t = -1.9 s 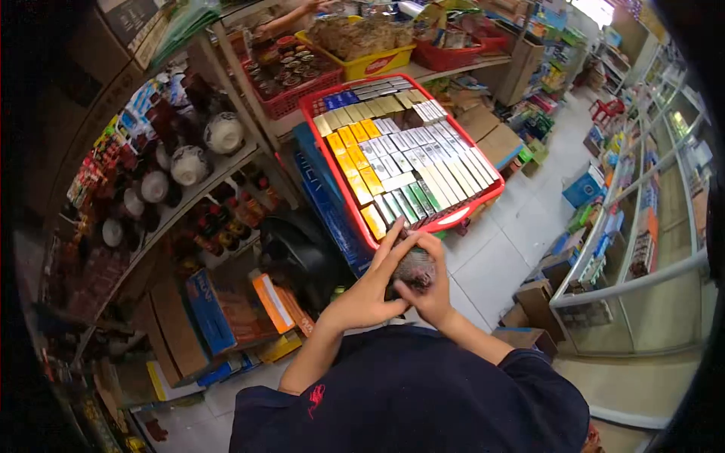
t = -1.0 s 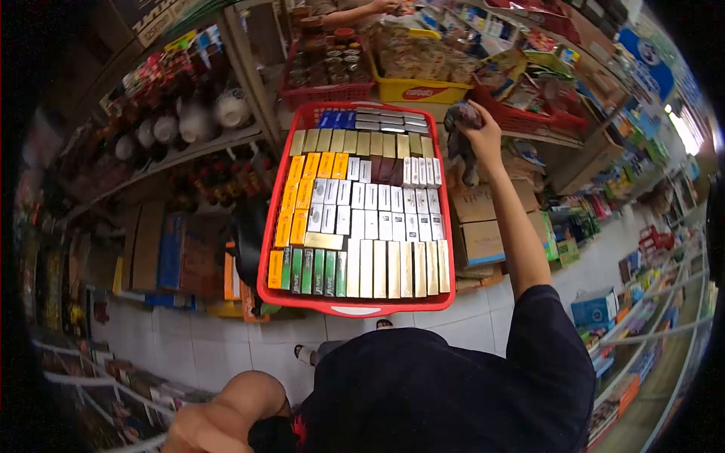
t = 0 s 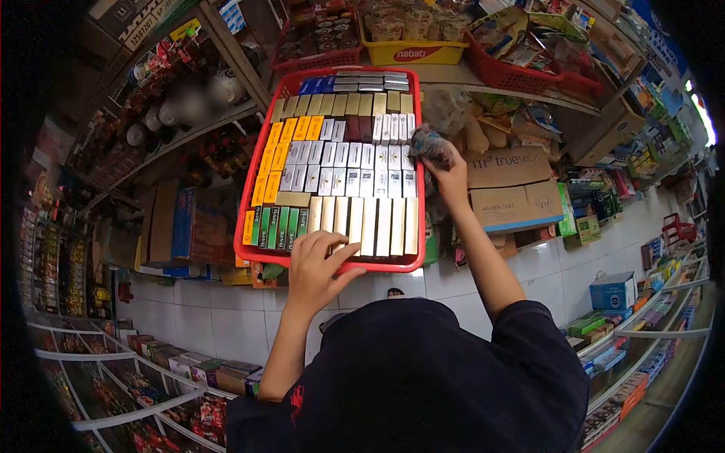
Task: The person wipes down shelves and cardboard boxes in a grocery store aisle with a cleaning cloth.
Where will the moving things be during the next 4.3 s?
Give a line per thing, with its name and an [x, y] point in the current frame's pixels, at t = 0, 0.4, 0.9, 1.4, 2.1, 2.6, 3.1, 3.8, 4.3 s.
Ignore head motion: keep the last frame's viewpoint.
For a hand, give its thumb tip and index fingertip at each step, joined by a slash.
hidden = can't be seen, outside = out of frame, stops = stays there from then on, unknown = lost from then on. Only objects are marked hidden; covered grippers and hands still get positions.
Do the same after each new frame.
dark patterned cleaning cloth: [431, 147] [432, 188] [434, 155] [436, 158] [292, 327] [217, 433] outside outside outside
red basket of cigarette packs: [336, 168] [339, 169] [340, 170] [338, 171] [213, 285] stops
left hand: [361, 271]/[354, 248] [256, 209]/[241, 194] [254, 219]/[258, 212] [252, 210]/[258, 206] [282, 353]/[261, 323] [225, 435]/[220, 427] outside outside outside
right hand: [423, 159]/[429, 142] [416, 209]/[429, 180] [420, 175]/[422, 158] [419, 176]/[423, 161] [309, 346]/[278, 319] [219, 429]/[204, 426] [243, 445]/[243, 447] [154, 409]/[153, 410] [161, 431]/[159, 431]

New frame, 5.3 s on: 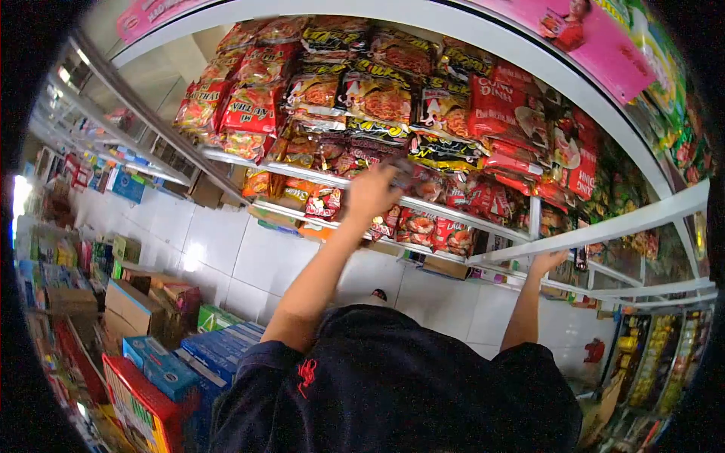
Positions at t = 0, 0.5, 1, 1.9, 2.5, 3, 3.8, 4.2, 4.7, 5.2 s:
dark patterned cleaning cloth: [402, 177] [378, 184] [447, 207] [388, 187] [429, 198] [404, 196] [487, 206] [413, 197] [387, 190] [308, 162]
left hand: [394, 190]/[386, 171] [383, 165]/[380, 145] [339, 188]/[340, 156] [339, 190]/[340, 156] [338, 190]/[341, 155] [337, 194]/[343, 156] [336, 193]/[341, 157] [335, 193]/[339, 156] [331, 199]/[337, 161] [288, 193]/[286, 167]
right hand: [554, 244]/[559, 241] [371, 203]/[385, 177] [443, 209]/[465, 203] [400, 189]/[419, 177] [442, 203]/[460, 194] [417, 206]/[435, 193] [489, 210]/[507, 213] [430, 200]/[450, 194] [398, 198]/[419, 193] [319, 169]/[336, 160]

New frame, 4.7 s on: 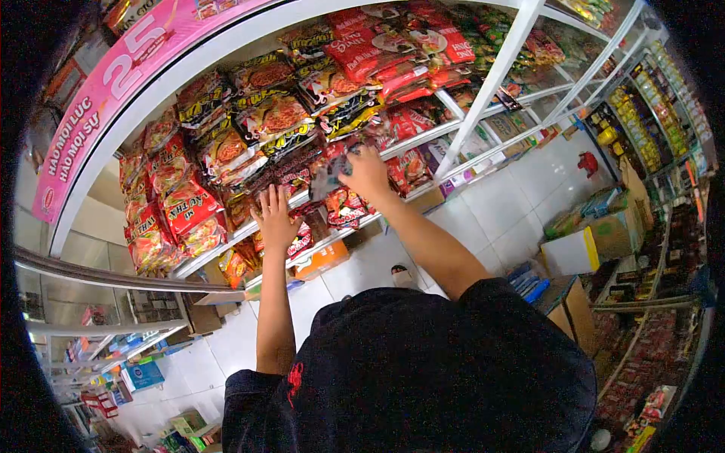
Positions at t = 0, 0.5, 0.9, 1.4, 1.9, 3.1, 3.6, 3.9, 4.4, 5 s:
dark patterned cleaning cloth: [333, 173] [260, 207] [316, 168] [367, 148] [401, 129] [334, 193] [305, 224] [261, 225] [260, 219] [214, 266]
left hand: [300, 218]/[281, 187] [266, 243]/[248, 225] [261, 240]/[246, 225] [263, 240]/[247, 226] [281, 220]/[266, 205] [338, 205]/[323, 197] [284, 229]/[293, 216] [243, 241]/[250, 227] [241, 236]/[247, 218] [198, 270]/[200, 255]
right hand: [346, 172]/[357, 156] [273, 204]/[279, 187] [318, 172]/[329, 157] [370, 151]/[378, 132] [406, 132]/[411, 118] [477, 119]/[476, 116] [491, 86]/[498, 81] [488, 103]/[488, 101] [408, 164]/[404, 139] [400, 169]/[400, 138]

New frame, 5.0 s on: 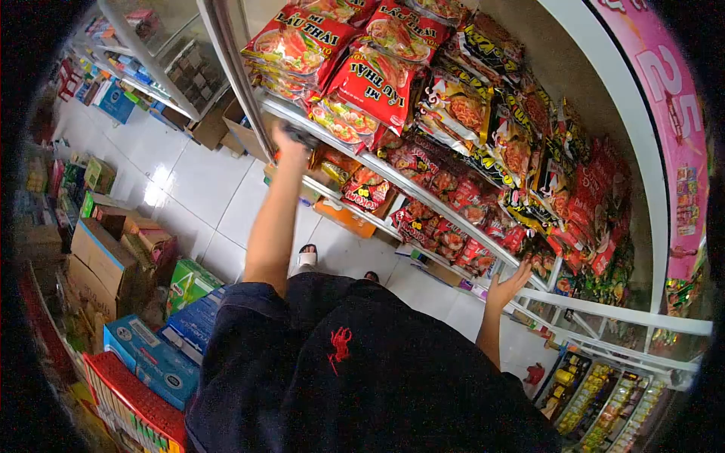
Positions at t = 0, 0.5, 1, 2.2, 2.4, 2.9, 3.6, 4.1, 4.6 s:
dark patterned cleaning cloth: [299, 136] [394, 208] [453, 200] [556, 278] [522, 254] [478, 222] [427, 204] [435, 271] [452, 383]
left hand: [283, 119]/[300, 111] [386, 178]/[389, 174] [437, 210]/[440, 179] [425, 210]/[438, 177] [424, 210]/[436, 177] [411, 218]/[415, 206] [559, 443]/[566, 431] [387, 271]/[394, 269] [438, 376]/[446, 368]
right hand: [497, 274]/[525, 263] [434, 236]/[423, 229] [471, 215]/[463, 197] [545, 285]/[557, 280] [518, 261]/[529, 253] [476, 236]/[484, 219] [431, 225]/[426, 208] [424, 276]/[441, 264] [457, 395]/[461, 384]

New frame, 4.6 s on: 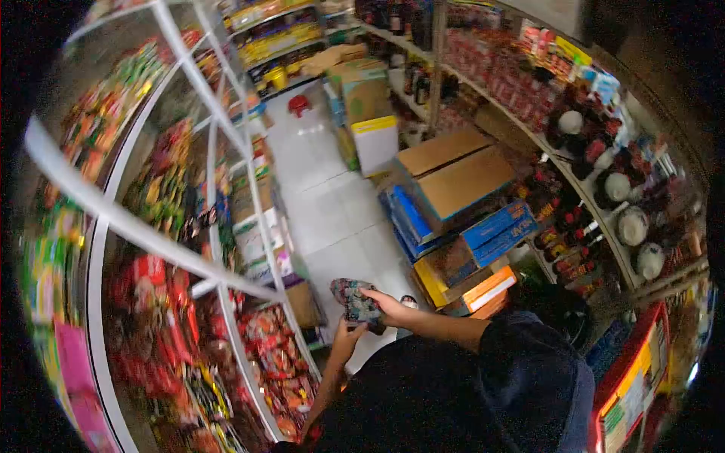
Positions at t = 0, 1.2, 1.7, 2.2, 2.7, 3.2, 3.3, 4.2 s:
dark patterned cleaning cloth: [358, 302] [326, 115] [297, 101] [242, 80] [232, 69] [208, 106] [209, 103] [206, 113]
left hand: [365, 324]/[353, 313] [308, 120]/[309, 117] [280, 94]/[279, 96] [226, 67]/[224, 69] [223, 88]/[217, 91] [227, 104]/[216, 107] stops
right hand: [361, 291]/[350, 298] [347, 109]/[348, 112] [308, 103]/[309, 105] [262, 89]/[257, 93] [233, 60]/[228, 63] [213, 109]/[205, 112] [212, 107]/[205, 110] [208, 112]/[202, 113]

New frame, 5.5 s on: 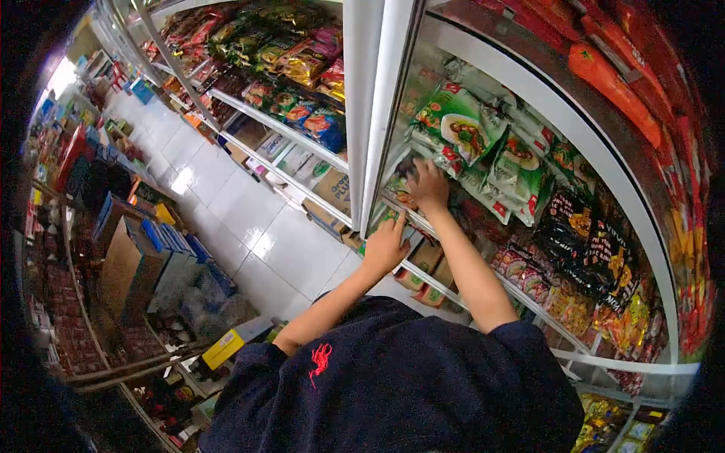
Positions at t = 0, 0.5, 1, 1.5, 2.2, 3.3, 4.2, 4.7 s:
dark patterned cleaning cloth: [409, 171] [419, 180] [448, 197] [490, 253] [500, 282] [579, 322] [585, 348] [663, 376]
left hand: [405, 246]/[401, 211] [398, 231]/[395, 202] [404, 222]/[408, 195] [400, 224]/[402, 201] [402, 221]/[408, 195] [433, 257]/[452, 224] [433, 252]/[453, 220] [449, 260]/[464, 231]
right hand: [408, 178]/[415, 161] [423, 188]/[428, 170] [449, 206]/[459, 193] [476, 239]/[488, 226] [497, 255]/[511, 253] [574, 325]/[578, 329] [581, 350]/[587, 352] [656, 391]/[667, 378]

